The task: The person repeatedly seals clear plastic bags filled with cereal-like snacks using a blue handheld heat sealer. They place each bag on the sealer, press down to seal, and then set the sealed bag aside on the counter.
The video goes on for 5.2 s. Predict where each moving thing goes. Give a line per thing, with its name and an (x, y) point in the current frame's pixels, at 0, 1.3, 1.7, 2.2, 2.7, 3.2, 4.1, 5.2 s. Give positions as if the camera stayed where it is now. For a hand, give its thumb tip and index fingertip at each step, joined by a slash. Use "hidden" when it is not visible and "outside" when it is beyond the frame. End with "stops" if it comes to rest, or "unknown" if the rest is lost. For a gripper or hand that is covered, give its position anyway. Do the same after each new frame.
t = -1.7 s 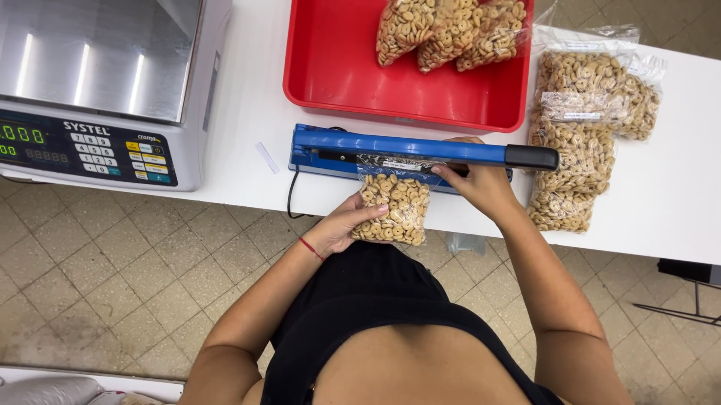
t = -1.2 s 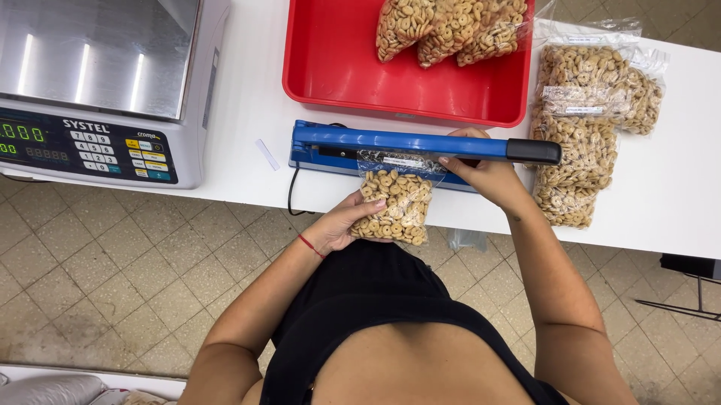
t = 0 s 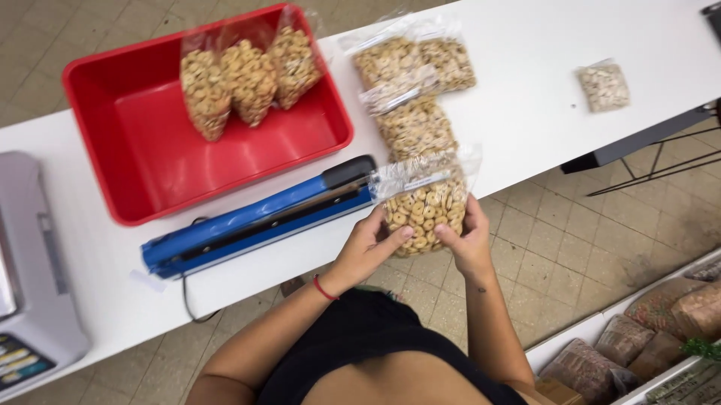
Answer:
clear bag of cereal rings: (426, 209) (474, 122) stops
clear bag of cereal rings: (205, 88) (205, 88) (207, 62) (117, 117) (250, 300) (270, 272) (271, 274) (279, 263)
left hand: (415, 228)/(413, 210) (261, 108)/(246, 96) (209, 63)/(206, 87) outside (129, 320)/(161, 321) (181, 293)/(198, 295) (172, 303)/(191, 301) (212, 293)/(212, 289)
right hand: (430, 226)/(447, 185) (464, 172)/(439, 182) (297, 316)/(292, 314) (250, 310)/(241, 311) (277, 280)/(267, 255) (287, 261)/(292, 257) (294, 257)/(296, 254) (284, 262)/(283, 259)

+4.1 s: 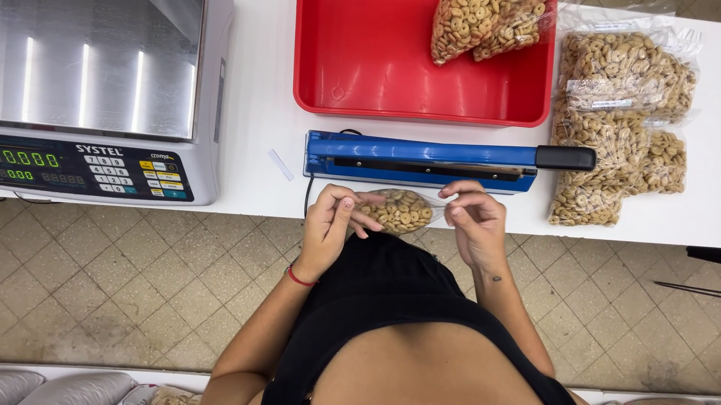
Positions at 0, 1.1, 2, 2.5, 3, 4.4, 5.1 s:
clear bag of cereal rings: (397, 210) (405, 206) (425, 236) (419, 201) (417, 201) stops
left hand: (349, 197)/(360, 203) (370, 204)/(373, 201) (373, 189)/(425, 212) (411, 207)/(407, 195) (415, 207)/(409, 194) (418, 214)/(406, 187) (416, 209)/(409, 188)
right hand: (450, 208)/(451, 206) (438, 208)/(439, 205) (473, 200)/(478, 202) (458, 152)/(472, 151) (453, 188)/(450, 179) (430, 205)/(385, 168) (424, 206)/(381, 168)

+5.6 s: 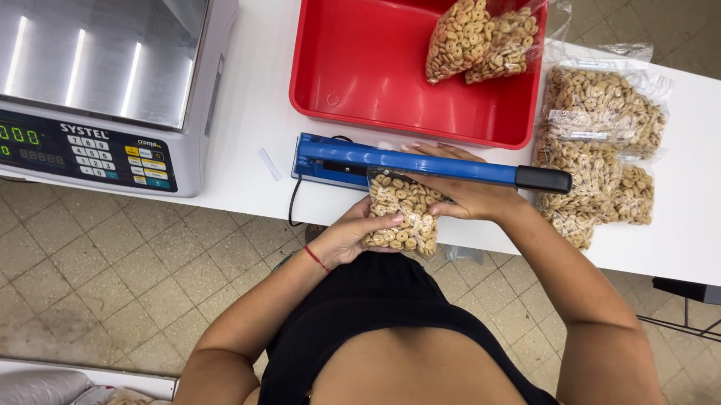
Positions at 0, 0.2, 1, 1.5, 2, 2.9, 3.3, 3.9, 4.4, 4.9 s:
right hand: (426, 215)/(399, 171) (442, 222)/(424, 172) (400, 212)/(372, 177) (399, 216)/(369, 181) (439, 205)/(434, 164) (510, 170)/(497, 177) (528, 166)/(507, 174) (519, 168)/(499, 175) (533, 162)/(511, 171) (523, 164)/(502, 172)

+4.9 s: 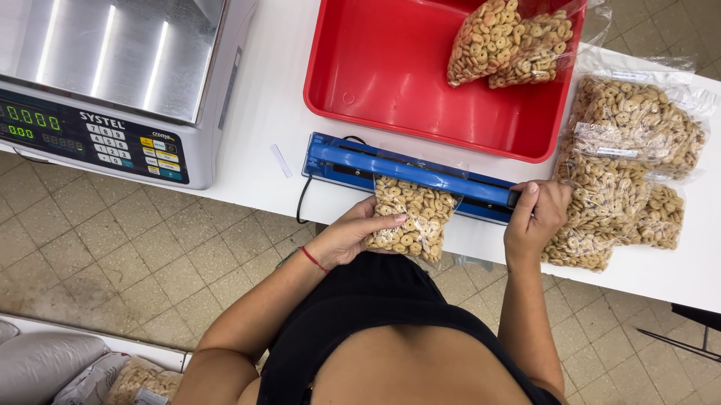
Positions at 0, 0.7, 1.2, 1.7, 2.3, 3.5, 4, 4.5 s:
clear bag of cereal rings: (411, 217) (414, 206) (415, 205) (414, 205) (413, 213) (406, 229) (400, 242) (406, 236)
right hand: (537, 185)/(514, 191) (537, 186)/(511, 192) (539, 186)/(512, 192) (537, 187)/(512, 191) (542, 183)/(518, 193) (451, 242)/(438, 192) (388, 212)/(373, 190) (417, 205)/(411, 181)

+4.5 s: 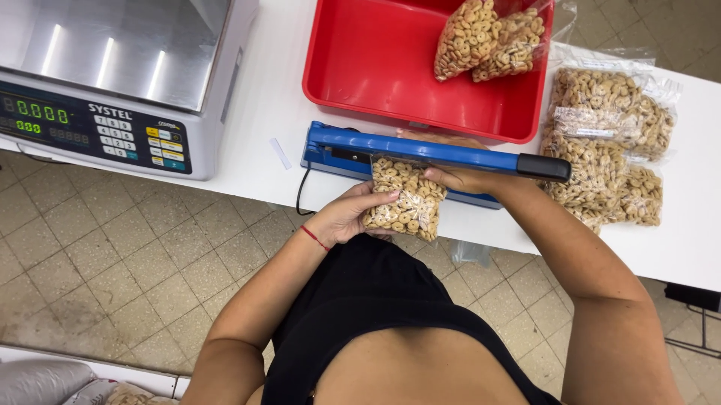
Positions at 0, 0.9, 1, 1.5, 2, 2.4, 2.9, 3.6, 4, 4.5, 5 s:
left hand: (398, 194)/(398, 187) (399, 192)/(398, 188) (399, 191)/(399, 189) (399, 192)/(400, 188) (396, 196)/(399, 187) (393, 240)/(398, 189) (368, 209)/(369, 166) (295, 163)/(287, 151) (287, 200)/(283, 178) (275, 180)/(278, 174) (263, 160)/(265, 155)
right hand: (416, 169)/(409, 151) (396, 154)/(381, 129) (419, 160)/(407, 130) (453, 166)/(453, 131) (459, 163)/(468, 138) (474, 201)/(487, 179) (407, 222)/(436, 188) (346, 234)/(343, 225) (311, 229)/(307, 225) (284, 218)/(283, 214) (290, 211)/(290, 201)

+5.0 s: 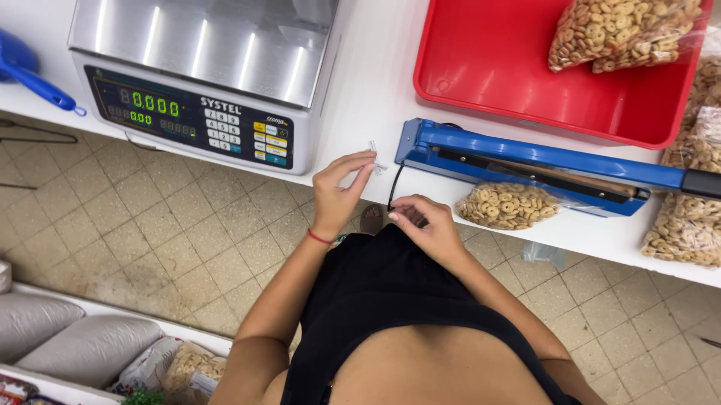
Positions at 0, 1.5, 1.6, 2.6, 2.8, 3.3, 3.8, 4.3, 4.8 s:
clear bag of cereal rings: (508, 206) (511, 209) (513, 208) (501, 209) (499, 208) (504, 207) (519, 232) (531, 252) (505, 224)
small white paper label: (379, 166) (552, 194) (552, 194) hidden hidden hidden hidden (563, 228) (546, 191)
left hand: (374, 164)/(377, 160) (523, 196)/(520, 197) (529, 199)/(524, 201) (538, 211)/(529, 207) (528, 210)/(518, 206) (511, 203)/(523, 196) (479, 209)/(530, 219) (511, 235)/(539, 227) (524, 236)/(510, 208)
right hand: (392, 216)/(392, 205) (582, 194)/(587, 189) (575, 192)/(576, 190) (563, 217)/(553, 209) (559, 214)/(547, 209) (564, 216)/(587, 193) (602, 265)/(605, 259) (632, 212)/(621, 215) (616, 161)/(622, 172)

